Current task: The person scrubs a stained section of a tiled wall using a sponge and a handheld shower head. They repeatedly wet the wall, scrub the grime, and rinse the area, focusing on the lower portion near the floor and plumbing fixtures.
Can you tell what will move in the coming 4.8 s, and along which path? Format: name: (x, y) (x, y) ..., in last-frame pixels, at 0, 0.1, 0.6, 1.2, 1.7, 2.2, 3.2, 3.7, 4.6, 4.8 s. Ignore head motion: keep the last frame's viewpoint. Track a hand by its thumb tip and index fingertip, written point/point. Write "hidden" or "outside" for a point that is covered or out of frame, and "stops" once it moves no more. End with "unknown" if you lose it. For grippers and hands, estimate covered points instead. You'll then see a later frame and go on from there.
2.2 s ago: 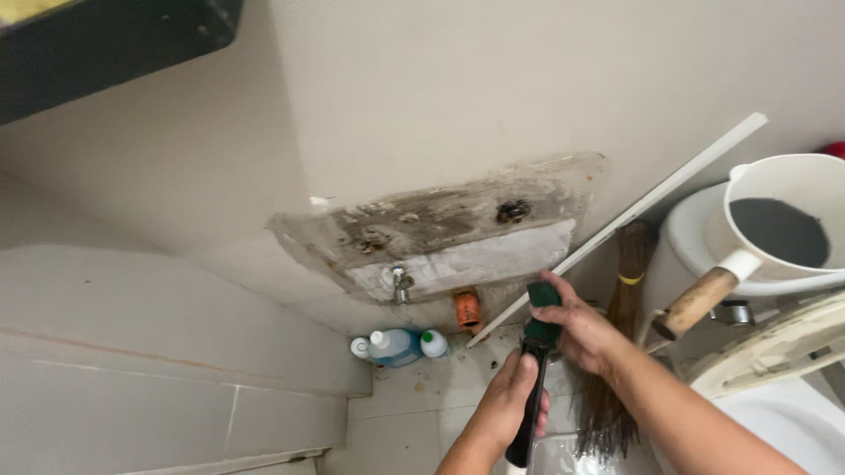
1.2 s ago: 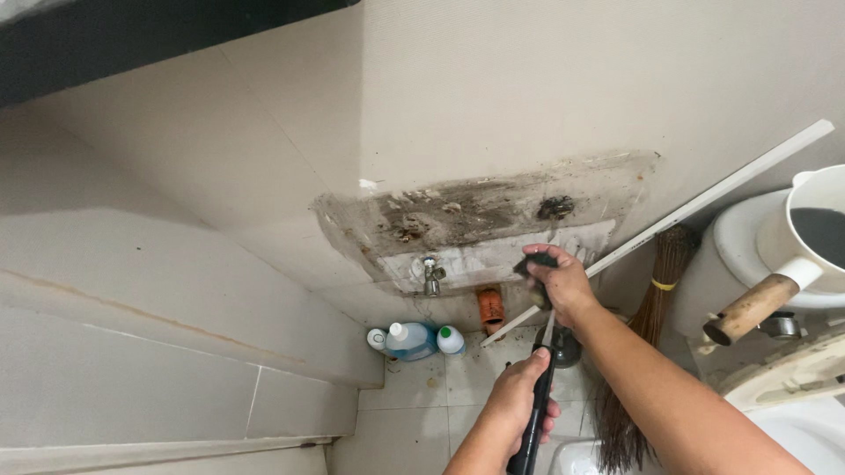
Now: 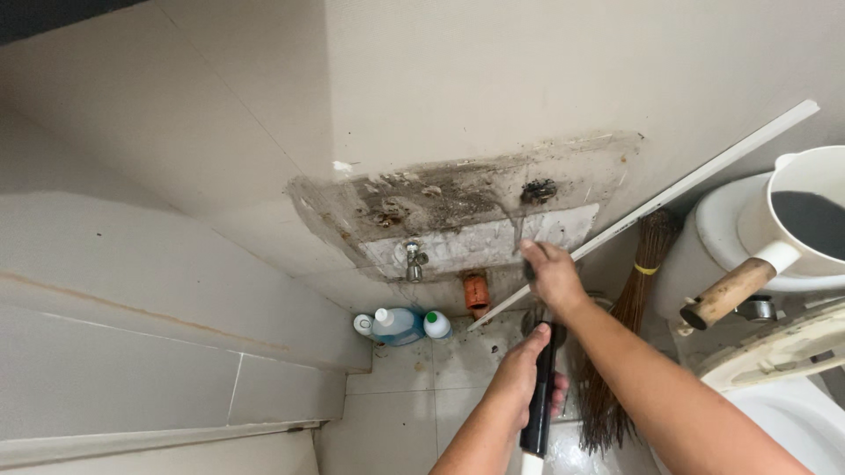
black handheld shower sprayer with white hose: (540, 389) (538, 376) (550, 333) (552, 374) (566, 379) (534, 354) (471, 360) (498, 383) (580, 367) (593, 369)
green scouring sponge: (529, 270) (539, 285) hidden hidden hidden hidden hidden hidden hidden hidden
left hand: (540, 326)/(550, 350) (531, 316)/(542, 332) (532, 278)/(541, 274) (485, 232)/(503, 251) (462, 224)/(473, 227) (442, 276)/(442, 257) (391, 288)/(391, 272) (421, 319)/(422, 307) (487, 309)/(494, 292) (516, 314)/(523, 296)
right hand: (528, 247)/(525, 257) (536, 259)/(532, 271) (544, 298)/(532, 292) (526, 324)/(519, 344) (538, 321)/(532, 346) (502, 305)/(500, 329) (437, 316)/(446, 336) (475, 344)/(486, 369) (582, 311)/(568, 336) (593, 314)/(581, 338)

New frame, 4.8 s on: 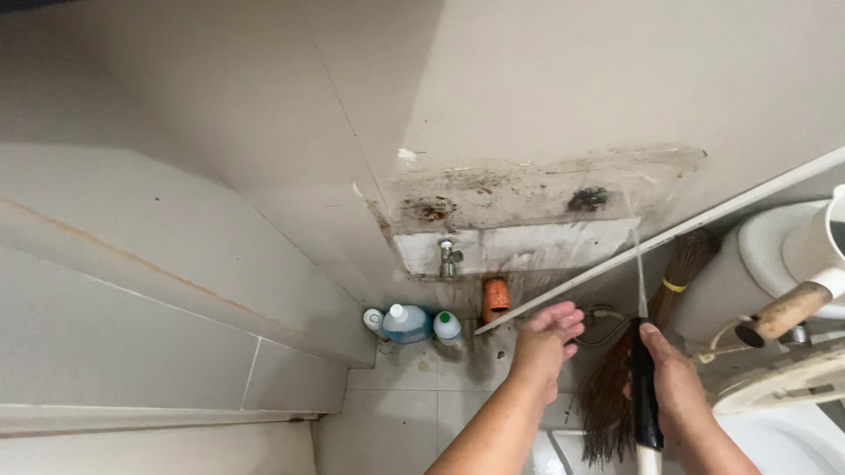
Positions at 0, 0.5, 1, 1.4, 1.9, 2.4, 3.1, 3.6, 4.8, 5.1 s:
black handheld shower sprayer with white hose: (644, 384) (606, 395) (552, 405) (567, 410) (612, 422) (614, 436) (611, 438) (607, 439) (531, 329) (514, 327)
green scouring sponge: hidden hidden hidden hidden hidden hidden hidden hidden (569, 304) (548, 252)
left hand: (567, 323)/(572, 305) (548, 333)/(550, 312) (491, 339)/(489, 325) (485, 348)/(481, 333) (520, 367)/(521, 354) (528, 373)/(530, 362) (524, 374)/(525, 363) (523, 373)/(525, 363) (522, 286)/(529, 287) (517, 270)/(518, 279)
right hand: (646, 327)/(630, 352) (582, 341)/(576, 365) (519, 356)/(522, 385) (537, 359)/(542, 392) (592, 372)/(594, 404) (587, 384)/(593, 417) (577, 387)/(589, 423) (575, 389)/(585, 422) (575, 296)/(573, 271) (548, 246)/(542, 220)

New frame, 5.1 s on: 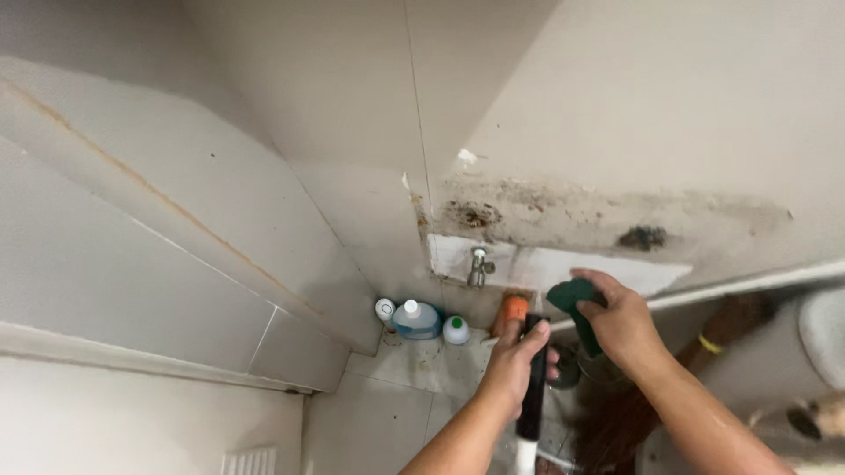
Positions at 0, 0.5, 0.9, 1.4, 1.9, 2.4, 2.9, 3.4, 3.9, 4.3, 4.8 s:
black handheld shower sprayer with white hose: (532, 377) (523, 357) (516, 352) (517, 351) (510, 344) (510, 343) (522, 337) (537, 333) (538, 330) (517, 338) (509, 351)
green scouring sponge: (578, 307) (531, 203) (470, 195) (494, 205) (478, 201) (479, 200) (510, 203) (510, 203) (487, 203) (503, 228) (475, 237)
left hand: (545, 322)/(543, 329) (517, 302)/(528, 317) (504, 295)/(522, 313) (501, 291)/(523, 312) (494, 288)/(516, 308) (489, 287)/(513, 307) (507, 280)/(531, 301) (526, 280)/(541, 291) (531, 285)/(540, 290) (509, 294)/(518, 302) (495, 302)/(508, 314)
right hand: (580, 302)/(578, 273) (561, 241)/(523, 228) (513, 231)/(467, 215) (527, 251)/(493, 225) (526, 249)/(497, 225) (506, 243)/(471, 216) (562, 245)/(518, 225) (557, 242)/(517, 220) (540, 239)/(502, 216) (553, 248)/(517, 238) (521, 252)/(489, 243)

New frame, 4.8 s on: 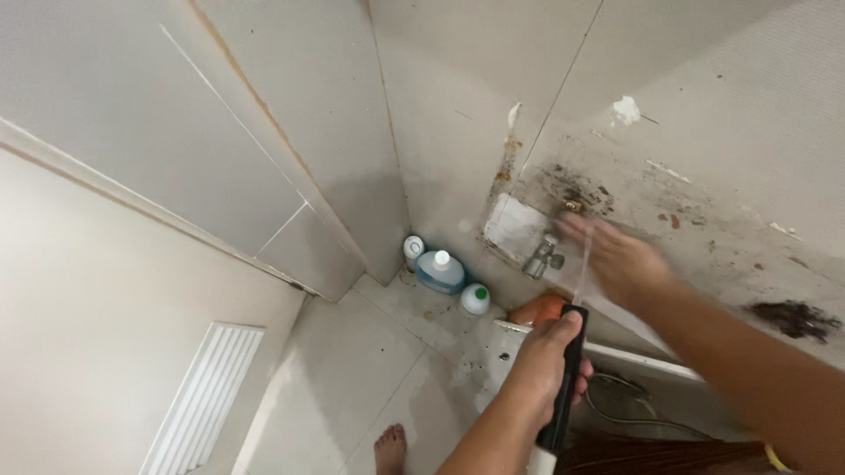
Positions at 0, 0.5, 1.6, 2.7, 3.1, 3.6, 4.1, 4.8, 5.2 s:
black handheld shower sprayer with white hose: (564, 377) (559, 381) (535, 374) (537, 382) (529, 380) (529, 378) (543, 376) (558, 382) (565, 384)
green scouring sponge: (565, 226) (586, 195) (555, 151) (505, 200) (506, 204) (507, 183) (565, 165) (629, 209) (635, 216)
left hand: (571, 312)/(578, 333) (566, 314)/(574, 336) (529, 303)/(554, 331) (527, 322)/(553, 355) (521, 318)/(545, 352) (526, 318)/(551, 353) (541, 317)/(566, 355) (560, 318)/(582, 358) (567, 315)/(590, 354)
right hand: (617, 265)/(578, 239) (618, 260)/(604, 230) (574, 219)/(540, 171) (551, 235)/(520, 199) (539, 243)/(516, 208) (545, 224)/(517, 189) (596, 230)/(557, 185) (658, 271)/(624, 226) (667, 278)/(632, 230)

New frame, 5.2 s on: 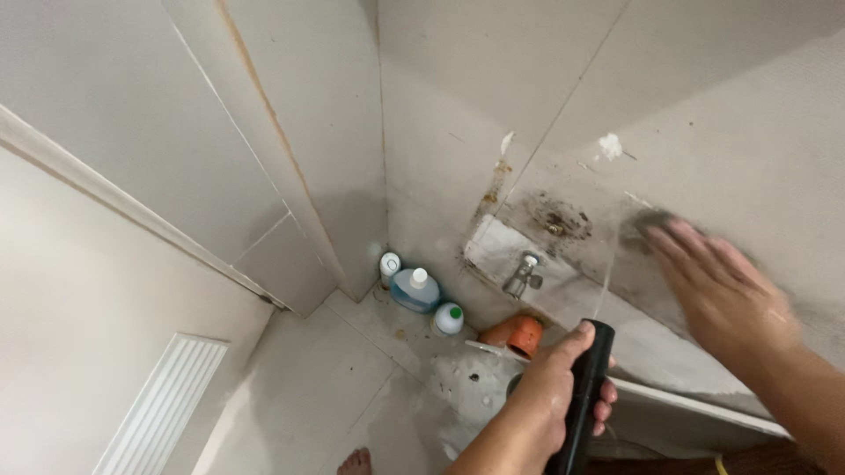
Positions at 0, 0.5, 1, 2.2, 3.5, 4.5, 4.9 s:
black handheld shower sprayer with white hose: (584, 396) (593, 397) (591, 394) (613, 390) (606, 376) (597, 377) (591, 372)
green scouring sponge: (651, 226) (609, 190) (570, 178) (626, 189) (678, 233) (638, 203) (551, 142)
left hand: (584, 325)/(608, 365) (585, 320)/(615, 358) (583, 313)/(615, 351) (621, 328)/(627, 349) (618, 310)/(617, 331) (600, 304)/(614, 330) (590, 306)/(605, 328)
right hand: (684, 288)/(647, 239) (635, 247)/(599, 201) (608, 234)/(568, 188) (677, 247)/(621, 202) (703, 284)/(664, 236) (668, 255)/(624, 209) (601, 200)/(554, 161)

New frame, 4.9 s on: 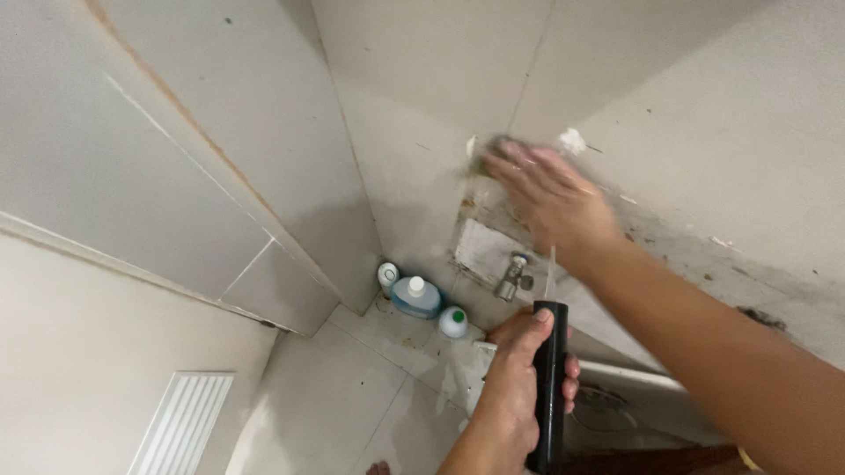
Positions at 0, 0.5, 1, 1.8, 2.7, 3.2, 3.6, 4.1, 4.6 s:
black handheld shower sprayer with white hose: (548, 384) (544, 380) (555, 378) (563, 361) (584, 309) (550, 270) (530, 244) (535, 236) (537, 229)
green scouring sponge: (495, 152) (476, 146) (473, 134) (693, 225) (673, 219) (710, 220) (690, 232) (685, 246) (719, 267)
left hand: (543, 316)/(561, 337) (536, 310)/(560, 334) (553, 314)/(572, 342) (592, 305)/(595, 320) (623, 268)/(611, 298) (607, 244)/(584, 280) (604, 229)/(565, 263) (602, 223)/(560, 258) (604, 214)/(562, 254)
right hand: (550, 206)/(501, 170) (525, 206)/(491, 161) (506, 200)/(477, 150) (699, 262)/(689, 200) (654, 245)/(709, 223) (677, 234)/(769, 221) (660, 254)/(758, 254) (673, 255)/(744, 260) (693, 255)/(758, 263)

